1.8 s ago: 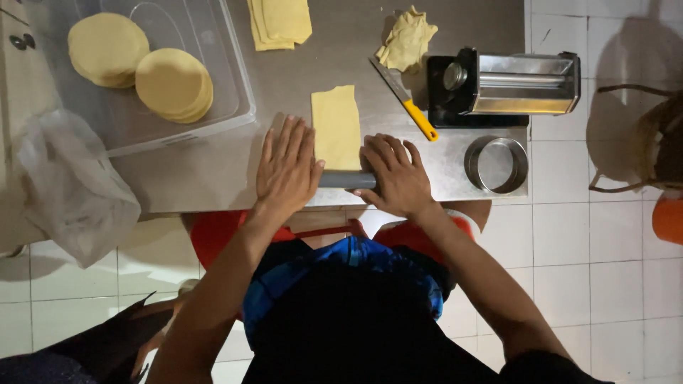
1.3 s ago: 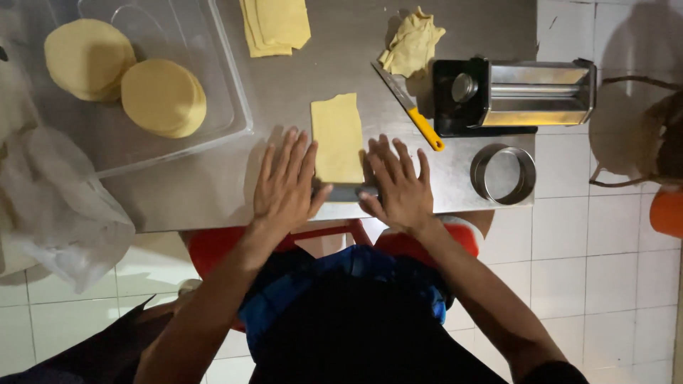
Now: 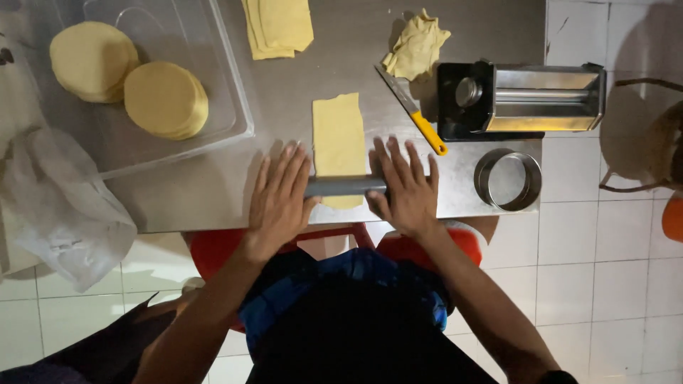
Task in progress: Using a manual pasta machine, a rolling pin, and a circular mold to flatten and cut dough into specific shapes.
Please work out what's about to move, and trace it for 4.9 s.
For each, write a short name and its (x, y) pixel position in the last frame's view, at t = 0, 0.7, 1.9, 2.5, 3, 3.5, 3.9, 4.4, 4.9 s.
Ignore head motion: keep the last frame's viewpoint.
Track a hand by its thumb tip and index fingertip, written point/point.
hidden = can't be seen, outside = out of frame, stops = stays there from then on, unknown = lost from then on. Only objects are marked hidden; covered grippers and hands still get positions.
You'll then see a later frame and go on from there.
gray rolling pin: (344, 186) (347, 182) (344, 134) (356, 151) (355, 155) (345, 155) stops
yellow-handled knife: (413, 112) (413, 112) hidden (413, 150) (460, 204) (392, 31) outside outside (444, 5)
lump of dough scraps: (416, 46) (416, 46) (416, 46) (416, 46) (416, 46) (416, 46) (415, 11) outside outside
left hand: (324, 196)/(309, 160) (321, 191)/(308, 156) (327, 128)/(297, 91) (320, 166)/(310, 142) (322, 167)/(312, 147) (321, 164)/(312, 145) (321, 166)/(311, 147) (322, 169)/(313, 146) (319, 164)/(310, 142)
right hand: (370, 187)/(378, 148) (375, 187)/(388, 148) (374, 121)/(381, 89) (405, 174)/(420, 148) (462, 244)/(467, 222) (400, 78)/(407, 65) (415, 29)/(432, 21) outside (411, 51)/(432, 27)

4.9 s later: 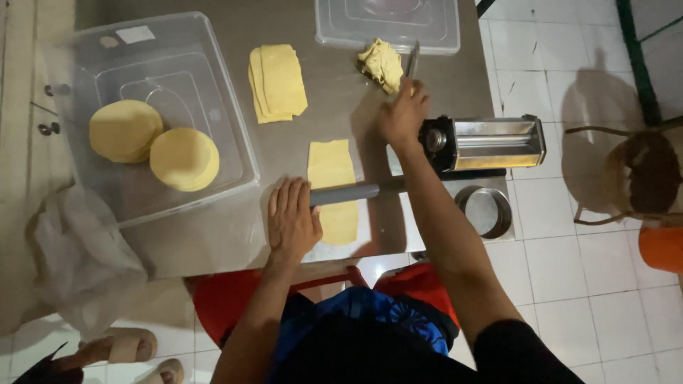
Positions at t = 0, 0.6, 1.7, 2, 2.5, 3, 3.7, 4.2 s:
gray rolling pin: (341, 194) (343, 182) (339, 149) (339, 170) (344, 191) (334, 157) (333, 145) (336, 175)
left hand: (317, 205)/(308, 187) (317, 176)/(310, 155) (307, 125)/(293, 109) (319, 170)/(298, 146) (315, 214)/(304, 188) (312, 139)/(294, 111) (317, 127)/(287, 94) (309, 180)/(299, 164)
right hand: (387, 111)/(402, 93) (360, 196)/(371, 166) (364, 119)/(368, 99) (367, 161)/(367, 145) (371, 206)/(376, 178) (365, 134)/(371, 109) (355, 124)/(367, 99) (371, 178)/(369, 159)

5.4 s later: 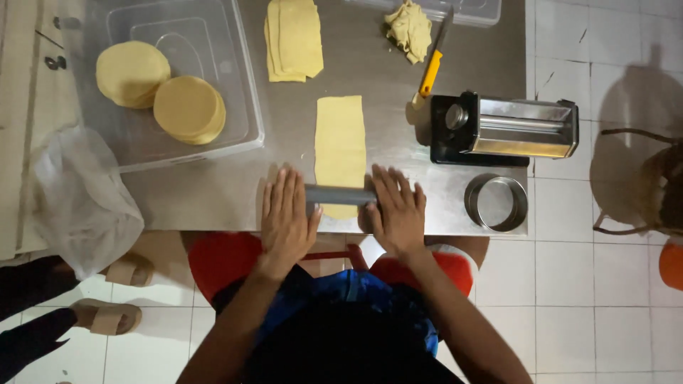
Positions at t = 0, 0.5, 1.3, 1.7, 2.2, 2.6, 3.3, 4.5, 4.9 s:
gray rolling pin: (341, 195) (347, 171) (348, 162) (347, 176) (353, 215) (347, 204) (346, 139) (348, 214) (349, 213)
left hand: (322, 209)/(301, 176) (326, 155)/(306, 129) (324, 152)/(310, 128) (328, 174)/(314, 145) (315, 241)/(314, 213) (306, 208)/(309, 193) (319, 111)/(306, 84) (323, 224)/(311, 192) (323, 231)/(308, 199)
right hand: (369, 204)/(370, 176) (375, 155)/(380, 125) (377, 148)/(383, 123) (374, 164)/(375, 146) (382, 236)/(378, 214) (385, 218)/(382, 189) (380, 114)/(384, 97) (378, 225)/(382, 198) (388, 226)/(383, 205)

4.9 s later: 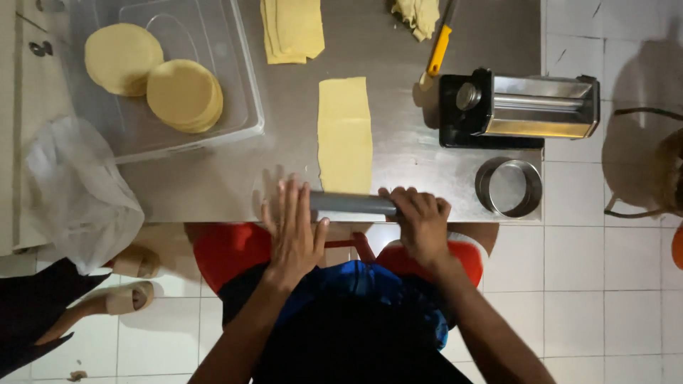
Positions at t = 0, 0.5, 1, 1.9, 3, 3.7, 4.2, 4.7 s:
gray rolling pin: (353, 204) (358, 30) (351, 35) (368, 41) stops
long dough sheet: (346, 142) (345, 142) (341, 106) (345, 196) (392, 221) (480, 176) (499, 227) (502, 272)
metal ring mold: (508, 187) (508, 187) (508, 187) (508, 187) (502, 191) (345, 146) stops
left hand: (327, 223)/(309, 190) (343, 216)/(346, 202) (339, 176)/(339, 176) (314, 99)/(318, 104) (368, 209)/(356, 161) (455, 217)/(429, 172) (444, 197)/(425, 162) (404, 236)/(458, 233)
right hand: (394, 215)/(387, 194) (372, 90)/(388, 69) (363, 89)/(378, 57) (357, 207)/(343, 188) (519, 194)/(533, 184) (396, 153)/(397, 146) (473, 242)/(453, 228) (477, 285)/(458, 272)

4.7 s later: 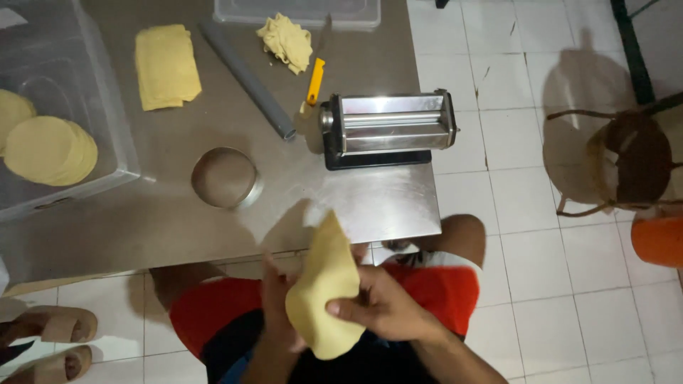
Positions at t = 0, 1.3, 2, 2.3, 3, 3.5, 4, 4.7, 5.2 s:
long dough sheet: (326, 289) (421, 49) (442, 22) (437, 20) (431, 26) (430, 29) (414, 28) (393, 37) (390, 42)
pasta machine crank handle: hidden (470, 112) (452, 126) (448, 140) (450, 140) (453, 144) (452, 152) (464, 168) (487, 159)
left hand: (273, 261)/(338, 251) outside outside outside outside outside outside outside outside
right hand: (332, 305)/(321, 293) (396, 158)/(399, 148) (446, 149)/(454, 128) (435, 146)/(438, 125) (433, 150)/(433, 142) (441, 161)/(439, 165) (444, 170)/(437, 175) (460, 203)/(464, 205) (497, 194)/(504, 188)

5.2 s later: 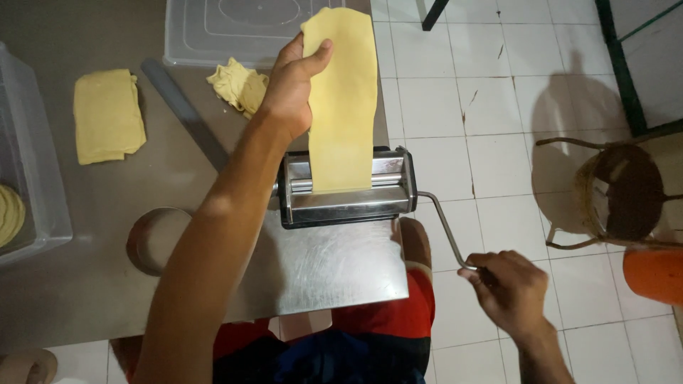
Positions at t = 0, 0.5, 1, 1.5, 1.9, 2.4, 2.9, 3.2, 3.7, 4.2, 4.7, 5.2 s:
long dough sheet: (343, 101) (341, 103) (344, 103) (346, 103) (343, 105) (343, 106) (343, 112) (345, 115) (346, 119) (347, 121) (347, 126) (341, 127)
pasta machine crank handle: (448, 230) (459, 203) (451, 162) (431, 146) (418, 161) (422, 190) (425, 219) (449, 228) (438, 148) (418, 182) (431, 231) (453, 185)
left hand: (330, 43)/(323, 25) (329, 45)/(315, 30) (333, 46)/(326, 30) (334, 50)/(327, 35) (330, 50)/(313, 40) (332, 55)/(313, 45) (335, 56)/(316, 50) (337, 61)/(328, 49) (336, 70)/(337, 60) (328, 79)/(328, 70) (340, 78)/(333, 68) (329, 85)/(319, 78)
right hand: (458, 272)/(467, 263) (489, 219)/(489, 219) (475, 140)/(479, 139) (436, 106)/(435, 113) (410, 129)/(410, 140) (412, 195)/(402, 196) (424, 257)/(434, 269) (466, 265)/(466, 260) (448, 107)/(452, 118) (404, 176)/(410, 177) (438, 274)/(444, 277) (485, 179)/(489, 184)

